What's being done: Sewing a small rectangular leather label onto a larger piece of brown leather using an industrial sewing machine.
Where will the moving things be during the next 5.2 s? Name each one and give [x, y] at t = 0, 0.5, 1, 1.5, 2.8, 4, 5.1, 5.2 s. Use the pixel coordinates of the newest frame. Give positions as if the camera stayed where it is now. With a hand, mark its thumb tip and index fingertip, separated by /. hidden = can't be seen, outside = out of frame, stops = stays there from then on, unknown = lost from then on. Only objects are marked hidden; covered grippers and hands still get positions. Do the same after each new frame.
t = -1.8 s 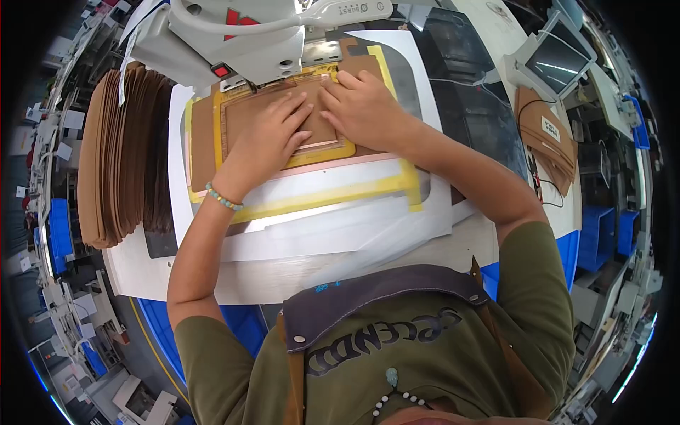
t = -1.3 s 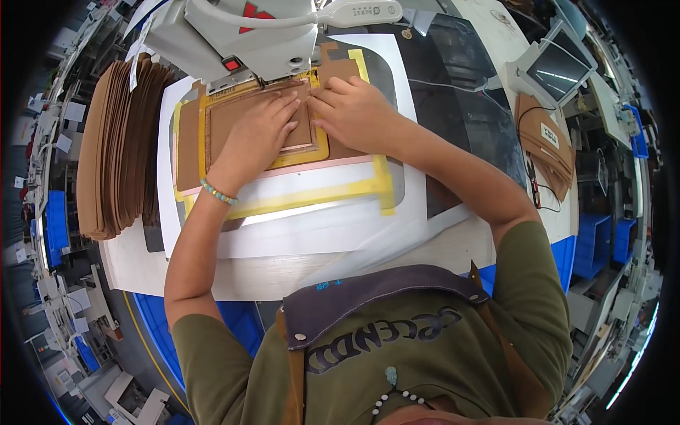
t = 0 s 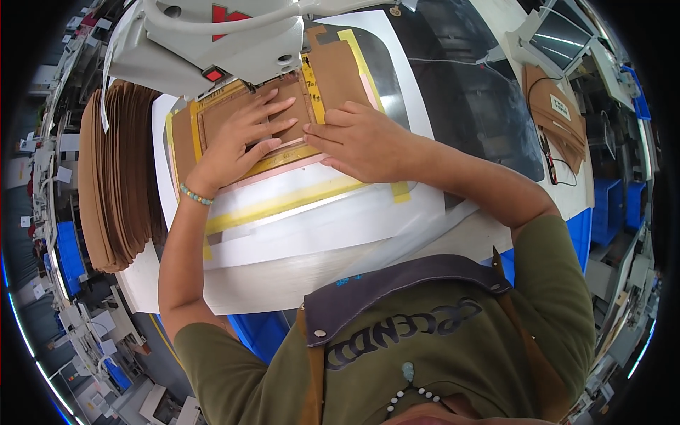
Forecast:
large brown leather panel: [266, 112] [265, 91] [271, 76] [274, 73] [348, 59] [204, 172] [219, 342] [215, 341]
translucent white strip: hidden hidden hidden hidden [340, 176] [359, 127] [380, 150] [381, 149]
yellow sewing template frame: [257, 122] [254, 101] [256, 72] [263, 72] [346, 53] stops
left hand: [276, 145]/[294, 121] [276, 129]/[294, 106] [280, 110]/[286, 83] [235, 99]/[235, 88] [257, 78]/[253, 64] [156, 209]/[153, 213] [209, 362]/[203, 370] [208, 346]/[201, 352]
right hand: [323, 164]/[312, 141] [313, 154]/[306, 126] [318, 137]/[306, 106] [328, 114]/[327, 97] [373, 205]/[363, 195] [379, 133]/[381, 125] [396, 131]/[388, 130] [398, 130]/[389, 129]

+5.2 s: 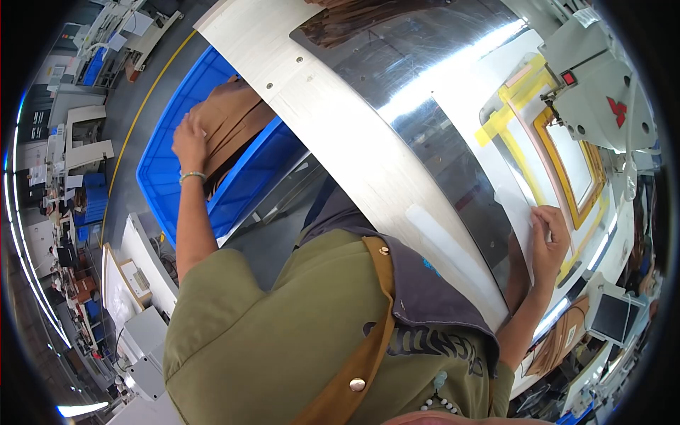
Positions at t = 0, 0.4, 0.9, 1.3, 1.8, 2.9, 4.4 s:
large brown leather panel: [225, 122] [246, 94] stops
translucent white strip: [517, 210] [547, 240] [567, 141] [555, 139] [552, 135] [560, 160] hidden
left hand: [199, 119]/[186, 117] [217, 97]/[201, 87] [480, 95]/[495, 90] [506, 148]/[522, 117] [511, 149]/[524, 116] [515, 142]/[526, 114] outside
right hand: [536, 219]/[535, 211] [557, 230]/[555, 226] [587, 159]/[586, 154] [562, 155]/[560, 154] [557, 147]/[555, 144] [576, 197]/[576, 197] [576, 200]/[581, 190]

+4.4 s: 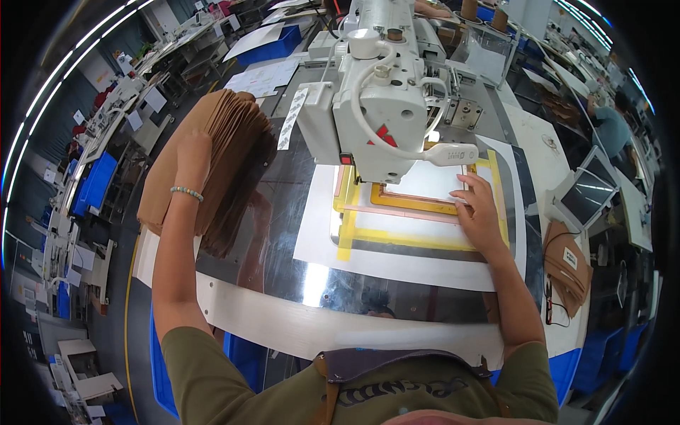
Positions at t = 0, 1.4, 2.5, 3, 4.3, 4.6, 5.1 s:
large brown leather panel: [186, 149] [298, 199] [428, 187] [444, 195] stops
small brown leather piece with white label: hidden hidden [560, 259] [560, 259] [564, 260] [568, 265] [474, 180]
left hand: [201, 143]/[202, 142] [268, 239]/[273, 227] [340, 215]/[355, 205] [333, 220]/[343, 198] [323, 212]/[335, 196] [331, 217]/[341, 200] [342, 187]/[341, 179]
right hand: [461, 204]/[456, 195] [358, 227]/[353, 221] [496, 228]/[495, 225] [489, 237]/[493, 217] [558, 233]/[562, 226] [582, 263]/[583, 266] [474, 168]/[476, 162]

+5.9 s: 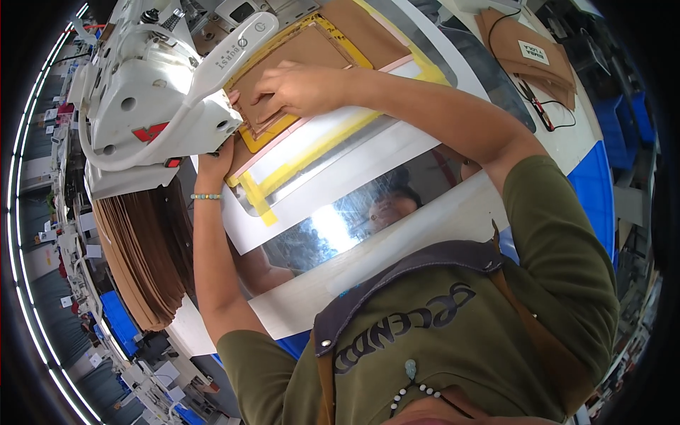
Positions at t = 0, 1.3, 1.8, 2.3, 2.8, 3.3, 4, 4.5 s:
large brown leather panel: [300, 69] [304, 61] [310, 96] [315, 126] [323, 128] [316, 125] [301, 132] [275, 152]
small brown leather piece with white label: [292, 72] [290, 68] [299, 91] [307, 116] [319, 120] [316, 120] [305, 126] [279, 143]
yellow sewing template frame: [295, 76] [295, 76] [300, 94] [309, 119] [322, 125] [319, 125] [310, 129] [282, 146]
left hand: [235, 121]/[238, 98] [231, 133]/[231, 113] [210, 144]/[211, 130] [208, 158]/[212, 152] [258, 168]/[260, 149] [289, 160]/[288, 129] [297, 154]/[290, 127] unknown
right hand: [280, 113]/[263, 120] [278, 113]/[263, 121] [276, 107]/[259, 113] [288, 125]/[268, 136] [362, 88]/[346, 78] [358, 87]/[351, 70] [350, 95]/[345, 79] [316, 118]/[319, 104]

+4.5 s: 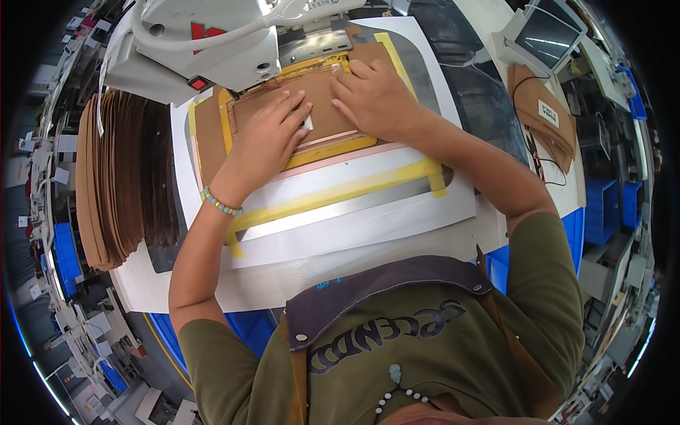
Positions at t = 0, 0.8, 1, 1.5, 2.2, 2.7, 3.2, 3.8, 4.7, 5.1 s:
large brown leather panel: [292, 115] [250, 128] [244, 134] [243, 130] [240, 126] [239, 108] [244, 92] [239, 92] [277, 75] [328, 60]
small brown leather piece with white label: [295, 110] [249, 128] [239, 132] [240, 126] [238, 126] [234, 111] [237, 97] [231, 93] [269, 72] [322, 57]
yellow sewing template frame: [295, 115] [250, 132] [241, 135] [239, 135] [237, 131] [233, 114] [235, 88] [235, 91] [324, 62] [324, 62]
right hand: [333, 103]/[342, 92] [292, 121]/[292, 104] [315, 123]/[300, 101] [306, 164]/[289, 151] [303, 168]/[292, 152] [296, 151]/[284, 135] [284, 133]/[277, 113] [292, 129]/[293, 120] [314, 154]/[292, 140] [333, 121]/[333, 104]

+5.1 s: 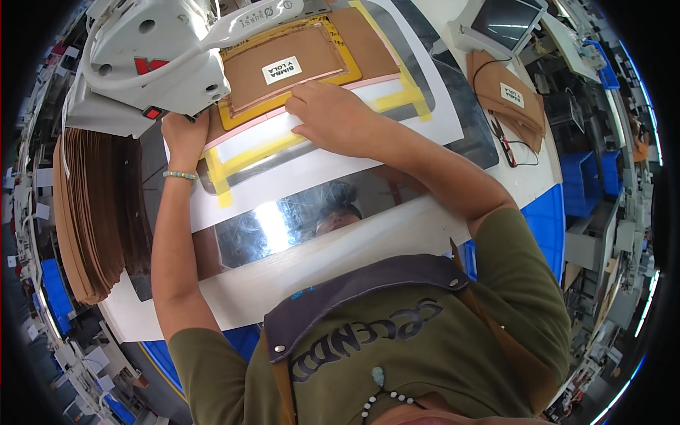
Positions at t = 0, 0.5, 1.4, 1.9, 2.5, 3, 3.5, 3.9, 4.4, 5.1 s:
large brown leather panel: [287, 70] [176, 149] [213, 365] [200, 348] [200, 348] hidden hidden hidden hidden hidden
small brown leather piece with white label: [282, 67] [182, 129] [225, 370] [206, 343] hidden hidden hidden hidden hidden hidden
translucent white strip: hidden [292, 122] [302, 118] [293, 113] [260, 125] [266, 59] [268, 86] [269, 88] [261, 91] [284, 86]
left hand: [205, 107]/[195, 101] [135, 181]/[131, 180] [243, 399]/[243, 401] [180, 338]/[183, 344] [115, 324]/[109, 318] [245, 166]/[234, 134] [247, 163]/[226, 124] [253, 164]/[229, 128] [251, 161]/[232, 124] [246, 153]/[228, 123]
right hand: [297, 131]/[295, 114] [303, 118]/[303, 107] [298, 107]/[299, 100] [304, 109]/[306, 101] [287, 127]/[287, 119] [298, 44]/[303, 45] [282, 81]/[292, 77] [283, 80]/[292, 77] [268, 93]/[277, 89] [336, 70]/[335, 64]

